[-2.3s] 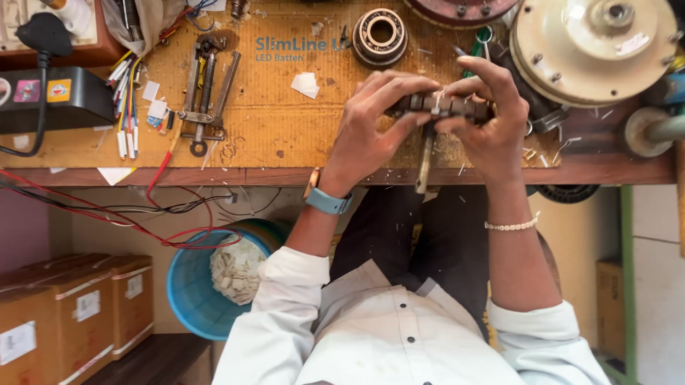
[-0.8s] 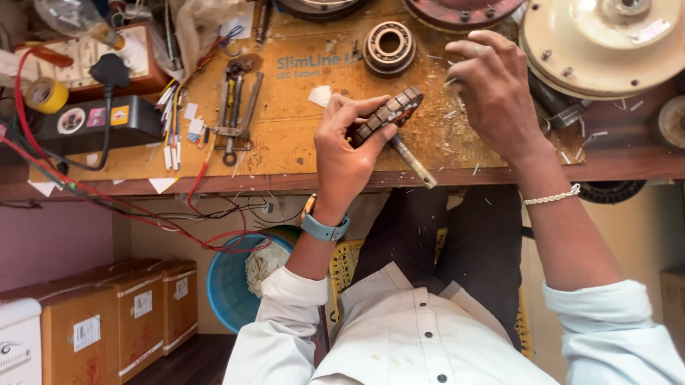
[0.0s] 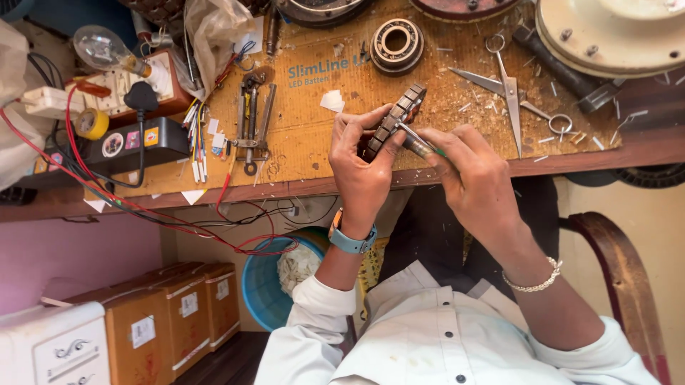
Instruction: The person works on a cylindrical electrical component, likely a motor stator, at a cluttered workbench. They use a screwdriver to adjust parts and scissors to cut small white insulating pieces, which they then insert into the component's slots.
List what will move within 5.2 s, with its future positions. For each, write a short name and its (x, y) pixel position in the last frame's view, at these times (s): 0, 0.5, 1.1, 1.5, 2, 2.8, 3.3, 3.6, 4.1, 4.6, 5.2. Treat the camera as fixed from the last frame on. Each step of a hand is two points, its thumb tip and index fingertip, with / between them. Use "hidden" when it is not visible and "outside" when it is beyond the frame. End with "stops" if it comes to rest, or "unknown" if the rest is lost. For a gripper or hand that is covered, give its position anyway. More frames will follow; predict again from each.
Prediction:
round motor stator with shaft: (394, 121) (399, 124) (406, 135) (381, 119) (387, 123) (397, 122) (387, 120) (379, 120) (384, 127) (397, 127) (408, 129)
green-handled screwdriver: (433, 150) (427, 158) (415, 175) (412, 164) (415, 157) (437, 171) (423, 131) (405, 132) (410, 137) (456, 146) (427, 165)
left hand: (403, 131)/(388, 106) (411, 138)/(396, 111) (414, 147)/(405, 116) (383, 132)/(366, 107) (389, 134)/(372, 107) (388, 133)/(381, 105) (375, 133)/(369, 106) (365, 130)/(361, 110) (372, 137)/(371, 116) (394, 132)/(388, 104) (410, 142)/(403, 115)
right hand: (429, 153)/(422, 128) (423, 155)/(416, 141) (427, 168)/(408, 169) (420, 158)/(404, 151) (407, 156)/(405, 137) (424, 164)/(421, 151) (410, 136)/(412, 118) (402, 142)/(405, 123) (399, 143)/(410, 130) (427, 137)/(429, 127) (426, 165)/(419, 155)

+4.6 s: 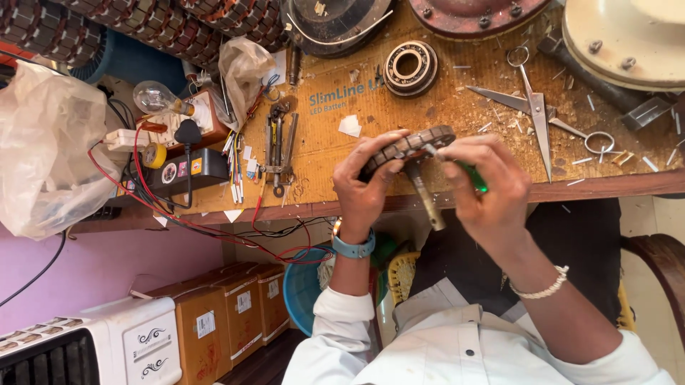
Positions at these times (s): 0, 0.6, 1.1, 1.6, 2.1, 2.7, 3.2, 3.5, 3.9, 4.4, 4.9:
round motor stator with shaft: (408, 151) (419, 152) (422, 146) (413, 149) (413, 142) (417, 145) (410, 128) (416, 148) (410, 142) (423, 146) (420, 163)
green-handled screwdriver: (462, 169) (440, 186) (455, 218) (496, 190) (463, 177) (453, 158) (424, 184) (512, 117) (461, 119) stops
left hand: (405, 156)/(397, 130) (421, 164)/(412, 139) (424, 162)/(412, 138) (408, 162)/(396, 137) (409, 156)/(395, 124) (417, 158)/(408, 133) (404, 140)/(394, 114) (421, 156)/(414, 129) (418, 149)/(405, 127) (430, 155)/(419, 131) (433, 176)/(403, 143)
right hand: (436, 160)/(437, 151) (440, 185)/(434, 175) (481, 159)/(465, 170) (474, 176)/(463, 157) (452, 165)/(440, 145) (441, 148)/(439, 139) (423, 173)/(415, 168) (503, 89)/(502, 76) (453, 135)/(443, 130) (457, 158)/(442, 139) (463, 172)/(430, 151)

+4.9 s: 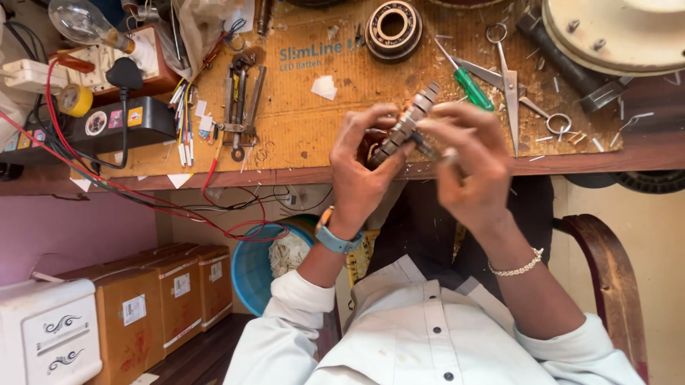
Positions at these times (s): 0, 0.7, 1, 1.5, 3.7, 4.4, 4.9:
round motor stator with shaft: (405, 124) (377, 95) (373, 101) (381, 114) hidden (387, 105) (387, 105)
left hand: (415, 141)/(388, 100) (371, 111)/(342, 81) (365, 112)/(320, 74) (382, 116)/(356, 85) (299, 258)/(296, 254) (298, 250)/(296, 249) (251, 252)/(254, 249)
right hand: (448, 138)/(420, 109) (393, 175)/(380, 164) (445, 177)/(433, 170) (487, 171)/(478, 163) unknown

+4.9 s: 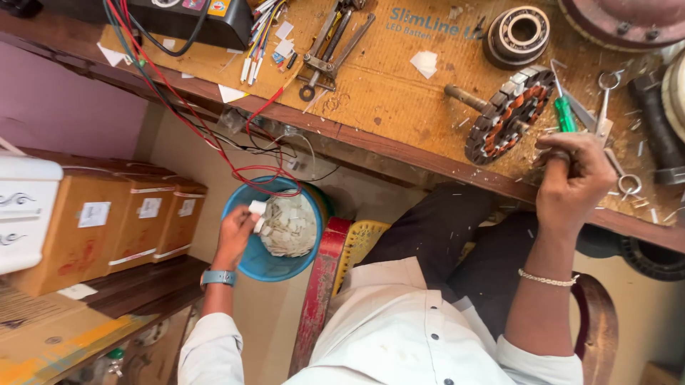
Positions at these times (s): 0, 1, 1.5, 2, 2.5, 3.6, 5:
bunch of white insulating paper pieces: (258, 214) (391, 95) (384, 93) stops
small white insulating paper piece: hidden (382, 69) (371, 77) (404, 148) (432, 220) (463, 231) (495, 121)
left hand: (262, 208)/(264, 206) (385, 78)/(369, 73) (373, 78)/(371, 61) (400, 149)/(400, 144) (430, 218)/(428, 216) (464, 237)/(454, 237) (487, 146)/(487, 97)
right hand: (561, 151)/(544, 144) (560, 156)/(543, 153) (561, 158)/(545, 154) (514, 190)/(502, 184) (437, 220)/(440, 211) (459, 241)/(474, 234) (498, 124)/(503, 130)

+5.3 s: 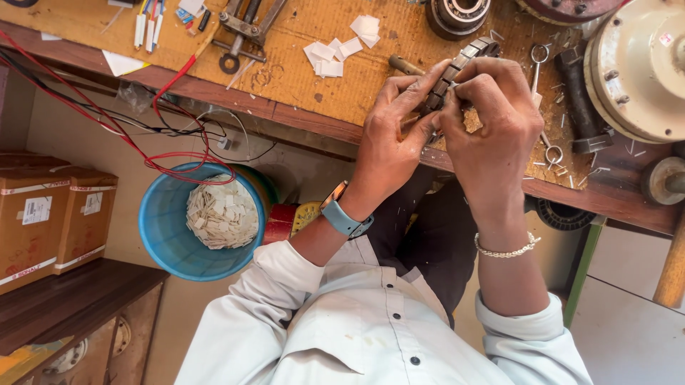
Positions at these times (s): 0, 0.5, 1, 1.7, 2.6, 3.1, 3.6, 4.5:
round motor stator with shaft: (449, 82) (444, 84) (451, 77) (455, 80) (454, 83) (458, 81) (490, 142) (520, 113)
left hand: (438, 119)/(443, 60) (437, 119)/(440, 60) (439, 110)/(438, 55) (436, 116)/(442, 59) (442, 116)/(447, 58) (453, 85)/(442, 69) (482, 155)/(505, 125) (510, 132)/(517, 96)
right hand: (453, 92)/(459, 100) (447, 94)/(454, 95) (446, 97)/(454, 83) (448, 101)/(455, 85) (458, 96)/(461, 87) (513, 109)/(518, 99) (502, 153)/(516, 122) (576, 104)/(568, 66)

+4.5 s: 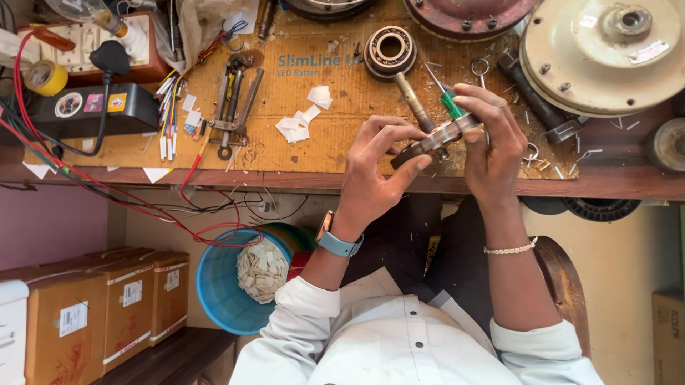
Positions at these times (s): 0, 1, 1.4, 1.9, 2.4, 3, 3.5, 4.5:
round motor stator with shaft: (436, 140) (423, 155) (425, 156) (434, 162) (440, 157) (446, 152) (438, 148) (463, 161)
green-handled screwdriver: (449, 101) (448, 103) (482, 181) (454, 189) (448, 193) (443, 207) (457, 177) (465, 198)
left hand: (428, 157)/(419, 131) (421, 169)/(408, 146) (417, 152)/(412, 127) (418, 151)/(417, 141) (432, 164)/(424, 140) (431, 143)/(430, 130) (421, 142)/(418, 135) (469, 175)/(460, 147)
right hand: (461, 126)/(458, 98) (455, 118)/(457, 82) (486, 178)/(473, 155) (446, 187)/(446, 164) (444, 193)/(446, 165) (438, 210)/(430, 186) (447, 171)/(448, 147) (477, 196)/(471, 177)

